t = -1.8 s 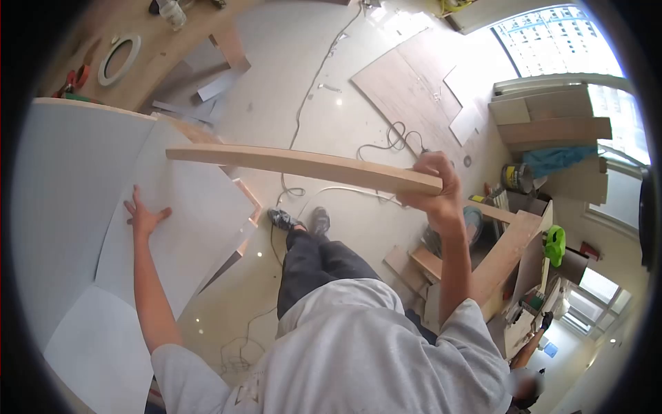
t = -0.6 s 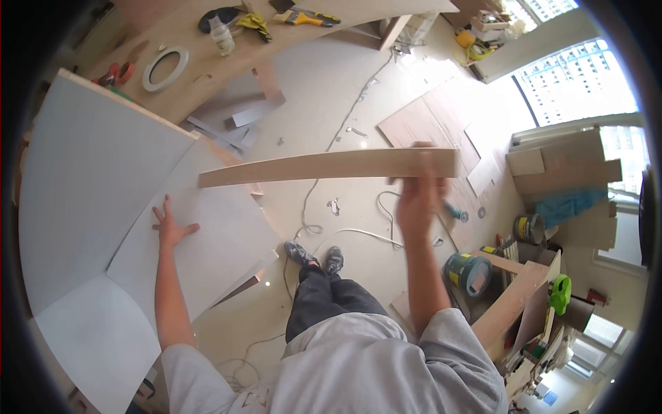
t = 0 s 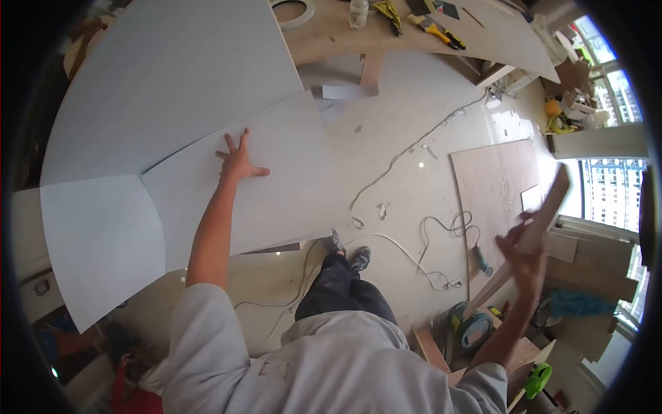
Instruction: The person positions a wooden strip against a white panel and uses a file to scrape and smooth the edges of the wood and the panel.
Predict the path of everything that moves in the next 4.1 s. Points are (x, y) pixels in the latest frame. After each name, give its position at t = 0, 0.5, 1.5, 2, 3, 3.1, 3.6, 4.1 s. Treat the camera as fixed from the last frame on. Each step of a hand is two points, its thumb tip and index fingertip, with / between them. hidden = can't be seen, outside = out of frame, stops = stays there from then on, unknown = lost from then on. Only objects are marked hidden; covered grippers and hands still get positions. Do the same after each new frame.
long wooden strip: (522, 252) (420, 249) (332, 205) (328, 204) (323, 187) (326, 185) stops
right hand: (504, 231)/(518, 218) (415, 282)/(423, 276) (331, 206)/(335, 202) (331, 211)/(337, 201) (324, 211)/(329, 179) (328, 208)/(331, 177) (328, 204)/(328, 175) (324, 202)/(327, 172)

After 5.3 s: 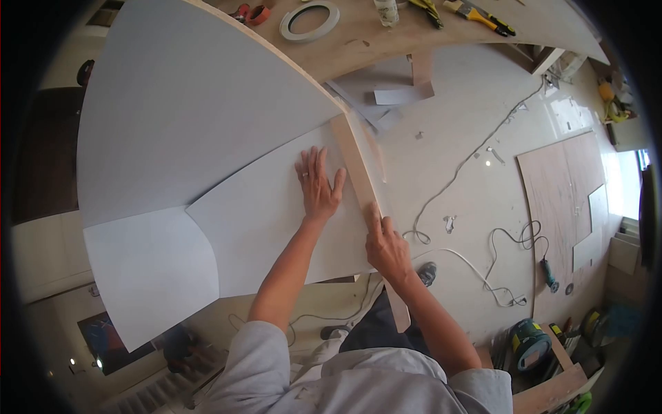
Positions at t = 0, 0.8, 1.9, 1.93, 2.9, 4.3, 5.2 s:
long wooden strip: (371, 212) (370, 210) (374, 225) (377, 231) (376, 261) (367, 252) (360, 254)
right hand: (375, 240)/(376, 205) (373, 240)/(375, 204) (374, 255)/(389, 221) (378, 260)/(395, 229) (391, 321)/(402, 312) (387, 314)/(410, 310) (389, 315)/(409, 312)

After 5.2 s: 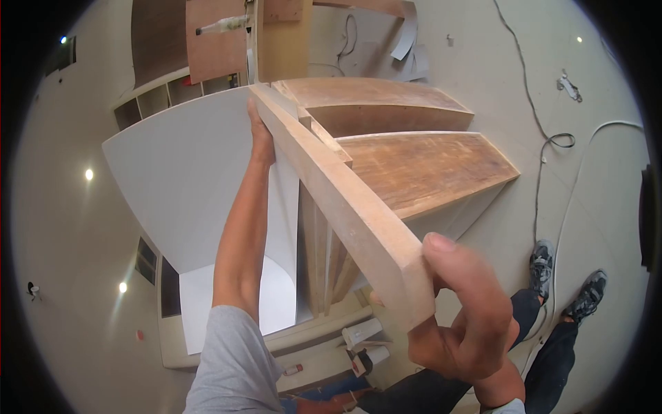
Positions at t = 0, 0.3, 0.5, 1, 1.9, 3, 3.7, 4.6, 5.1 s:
long wooden strip: (329, 181) (324, 189) (323, 191) (328, 200) (332, 202) (331, 203) (330, 202) (342, 167) (356, 156)
left hand: (247, 101)/(269, 96) (248, 99)/(269, 96) (253, 100)/(274, 98) (249, 100)/(277, 97) (248, 102)/(275, 95) (250, 100)/(280, 98) (250, 99)/(279, 97) (247, 102)/(273, 97) (289, 114)/(280, 105)
right hand: (399, 292)/(417, 243) (413, 290)/(424, 251) (406, 296)/(432, 254) (398, 272)/(397, 212) (369, 308)/(366, 261) (361, 302)/(450, 249) (371, 301)/(444, 243) (393, 309)/(437, 254) (395, 297)/(441, 257)

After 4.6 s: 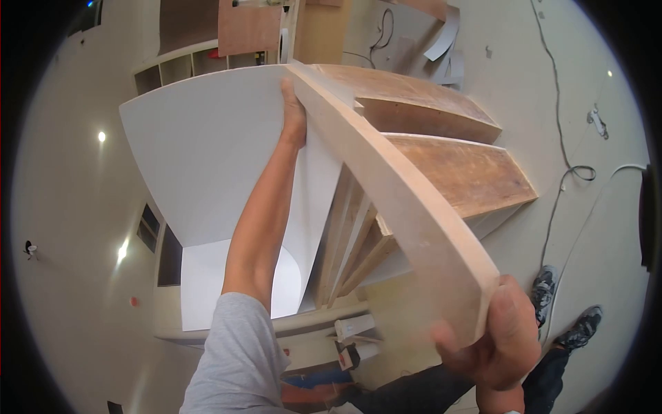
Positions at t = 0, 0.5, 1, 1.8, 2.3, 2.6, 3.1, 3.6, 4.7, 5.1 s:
long wooden strip: (383, 166) (392, 155) (367, 117) (347, 100) (419, 89) stops
left hand: (282, 81)/(309, 80) (320, 100)/(312, 89) (304, 70)/(297, 70) (316, 56)/(306, 57) (326, 59)/(309, 60) (323, 58)/(307, 58) (322, 55)/(306, 54) (316, 55)/(301, 62) stops
right hand: (430, 322)/(495, 278) (445, 314)/(500, 283) (399, 382)/(493, 376) (361, 367)/(491, 376) unknown

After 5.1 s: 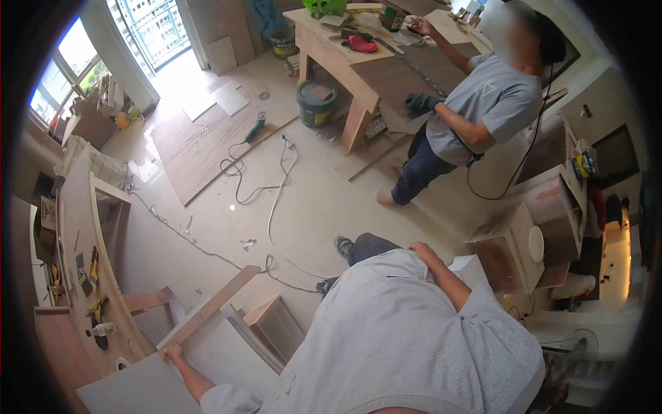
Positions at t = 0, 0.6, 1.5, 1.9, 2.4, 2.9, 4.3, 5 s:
long wooden strip: (210, 307) (210, 307) (206, 307) (203, 311) (206, 316) (212, 316) (190, 326) (175, 328)
left hand: (173, 334)/(162, 350) (170, 334)/(162, 349) (175, 338)/(165, 349) (174, 338)/(166, 353) (177, 339)/(167, 353) (180, 343)/(170, 354) (167, 344)/(166, 351) (165, 348)/(161, 353)
right hand: (407, 253)/(408, 251) (407, 254)/(407, 251) (369, 235)/(370, 227) (235, 197)/(231, 193) (186, 215)/(184, 212) (161, 249)/(165, 252) (194, 324)/(181, 333) (197, 318)/(199, 317)

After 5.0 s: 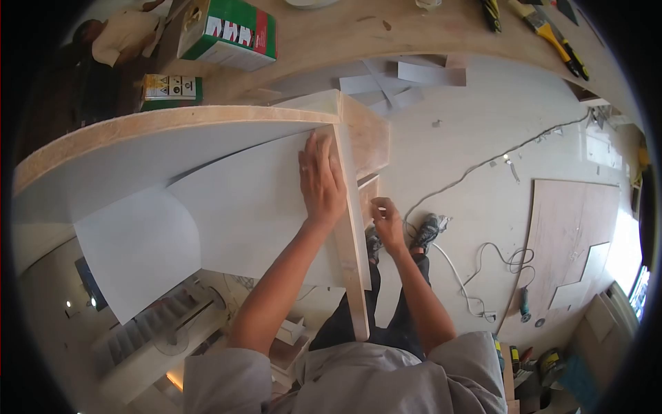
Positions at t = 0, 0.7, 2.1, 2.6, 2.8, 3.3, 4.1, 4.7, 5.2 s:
long wooden strip: (351, 233) (355, 235) (344, 237) (349, 241) (352, 242) (351, 265) (354, 246) (317, 223) (281, 203)
file with black and yellow handle: (566, 49) (566, 49) (564, 30) (572, 163) (433, 232) (404, 293) (399, 331) (367, 305) (364, 300)
left hand: (332, 159)/(327, 137) (333, 161)/(332, 140) (332, 159)/(329, 138) (335, 160)/(331, 140) (332, 161)/(329, 140) (332, 161)/(326, 144) (338, 157)/(333, 139) (333, 139)/(330, 123) (338, 131)/(327, 116)
right hand: (373, 206)/(375, 202) (458, 156)/(455, 155) (573, 45)/(583, 55) (567, 185)/(565, 162) (425, 245)/(423, 242) (395, 310)/(396, 313) (380, 341)/(381, 347) (350, 311)/(348, 314) (349, 304)/(348, 305)

